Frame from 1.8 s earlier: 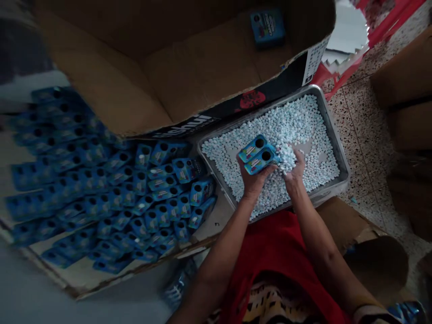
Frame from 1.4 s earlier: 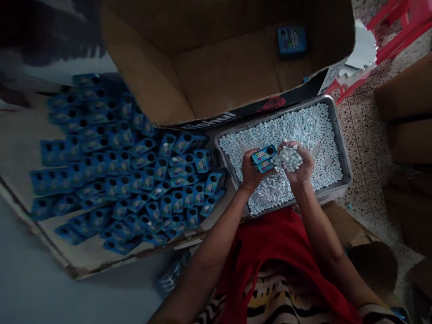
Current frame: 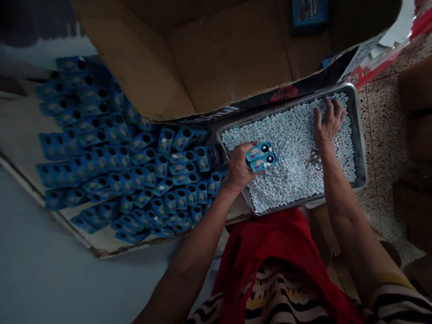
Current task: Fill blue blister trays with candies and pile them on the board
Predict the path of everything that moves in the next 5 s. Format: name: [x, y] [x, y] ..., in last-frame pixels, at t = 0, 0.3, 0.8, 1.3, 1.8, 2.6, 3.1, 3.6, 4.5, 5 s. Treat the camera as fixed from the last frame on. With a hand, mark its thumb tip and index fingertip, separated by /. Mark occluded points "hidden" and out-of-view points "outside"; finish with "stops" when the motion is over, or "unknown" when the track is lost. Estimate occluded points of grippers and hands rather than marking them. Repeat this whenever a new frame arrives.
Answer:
blue candy blister tray: [259, 151] [269, 146] [263, 150] [259, 149] [252, 148] [257, 149] [266, 152] [266, 153] [267, 159] [267, 159]
blue candy blister tray: [263, 162] [272, 155] [266, 162] [262, 161] [258, 158] [261, 161] [269, 164] [268, 165] [245, 186] [266, 183]
left hand: [267, 167]/[255, 147] [267, 158]/[266, 144] [270, 162]/[267, 144] [277, 167]/[258, 143] [270, 158]/[244, 144] [267, 164]/[252, 144] [274, 169]/[264, 148] [278, 171]/[260, 149] [252, 187]/[245, 179] [268, 188]/[265, 179]
right hand: [313, 111]/[321, 100] [290, 133]/[292, 126] [274, 145]/[270, 146] [297, 180]/[301, 172] [301, 180]/[311, 171] [317, 151]/[301, 150] [303, 140]/[285, 152] [288, 149]/[278, 146] [296, 143]/[300, 141] [280, 190]/[276, 189]

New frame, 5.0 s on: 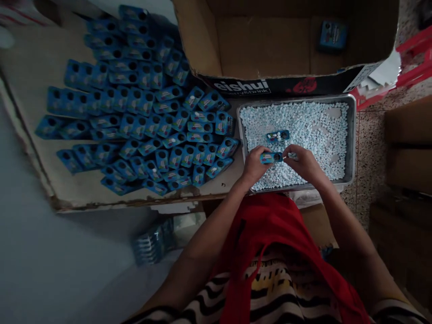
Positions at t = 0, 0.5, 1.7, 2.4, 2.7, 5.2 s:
blue candy blister tray: [277, 136] [277, 136] [277, 136] [277, 137] [278, 138] [205, 181]
blue candy blister tray: [271, 157] [274, 157] [229, 179] [227, 173] stops
blue candy blister tray: [333, 36] [333, 36] [333, 36] [333, 36] [333, 36] [331, 24]
left hand: [271, 164]/[270, 154] [271, 161]/[274, 154] [235, 180]/[222, 177] [276, 145]/[272, 133] [275, 144]/[278, 134] [217, 177]/[209, 171]
right hand: [285, 159]/[282, 158] [284, 160]/[277, 154] [299, 153]/[301, 145] [311, 136]/[309, 142] [306, 143]/[306, 148] [325, 43]/[329, 26]

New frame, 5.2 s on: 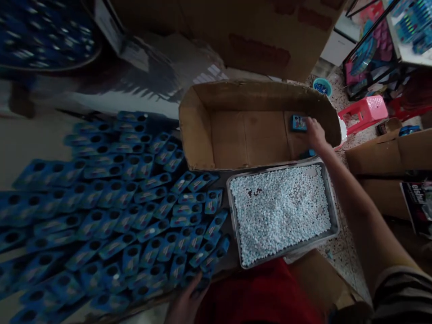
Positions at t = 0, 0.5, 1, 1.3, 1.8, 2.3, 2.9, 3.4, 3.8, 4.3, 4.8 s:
blue candy blister tray: [300, 123] [280, 123] [250, 142] [238, 156] [242, 198] [238, 195] [261, 190] [274, 192] [274, 200] [271, 205] [269, 202]
blue candy blister tray: [308, 154] [308, 154] [306, 149] [269, 160] [254, 201] [249, 202] [271, 194] [282, 198] [276, 210] [274, 215] [272, 211]
left hand: [211, 273]/[201, 265] [256, 150]/[237, 136] [254, 148]/[243, 136] [241, 154]/[225, 149] [261, 215]/[241, 193] [253, 208]/[236, 194] [280, 197]/[262, 188] [288, 208]/[275, 194] [276, 217]/[272, 198] [277, 219]/[274, 201] [281, 214]/[274, 199]
right hand: [298, 134]/[298, 124] [280, 135]/[285, 117] [292, 136]/[295, 133] [263, 174]/[279, 133] [247, 216]/[260, 190] [274, 186]/[275, 176] [289, 201]/[289, 191] [310, 199]/[307, 199] [311, 200]/[305, 203] [315, 199]/[300, 203] [308, 211]/[290, 214]

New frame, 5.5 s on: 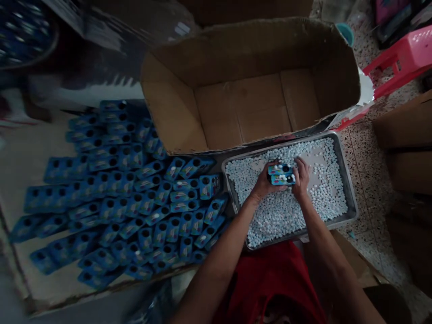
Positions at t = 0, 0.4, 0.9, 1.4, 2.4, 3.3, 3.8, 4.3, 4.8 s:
blue candy blister tray: [280, 169] [275, 185] [274, 185] [260, 180] [265, 193] [269, 176] [278, 180] [271, 174] [267, 179]
blue candy blister tray: [283, 179] [279, 196] [277, 197] [262, 193] [269, 206] [272, 203] stops
left hand: [287, 187]/[278, 165] [284, 202]/[274, 180] [280, 199]/[275, 181] [265, 195]/[258, 178] [265, 205]/[265, 186] [270, 183]/[269, 171] [280, 186]/[280, 174] [271, 180]/[268, 169] [268, 184]/[269, 173]
right hand: [296, 166]/[295, 159] [318, 174]/[313, 177] [304, 180]/[295, 189] [308, 185]/[298, 181] unknown

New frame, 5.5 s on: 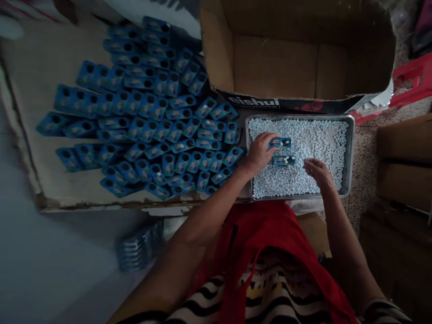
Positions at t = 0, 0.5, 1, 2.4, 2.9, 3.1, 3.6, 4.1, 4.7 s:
blue candy blister tray: [279, 143] [140, 193] [141, 199] stops
blue candy blister tray: [283, 161] [283, 161] [283, 161] [280, 155] [278, 153] [276, 152] [266, 149] [274, 152] [270, 155]
left hand: [277, 147]/[279, 138] [136, 197]/[111, 198] [153, 198]/[127, 190] [280, 161]/[281, 151] [274, 157]/[278, 149] [267, 155]/[277, 147] [269, 156]/[264, 146] [271, 158]/[274, 149] [269, 160]/[273, 152]
right hand: [304, 161]/[305, 163] [320, 164]/[320, 165] [306, 140]/[306, 136] [308, 138]/[300, 149] [319, 145]/[306, 152] [324, 153]/[314, 151] [289, 162]/[287, 159] [285, 154]/[285, 147] [276, 160]/[275, 160]

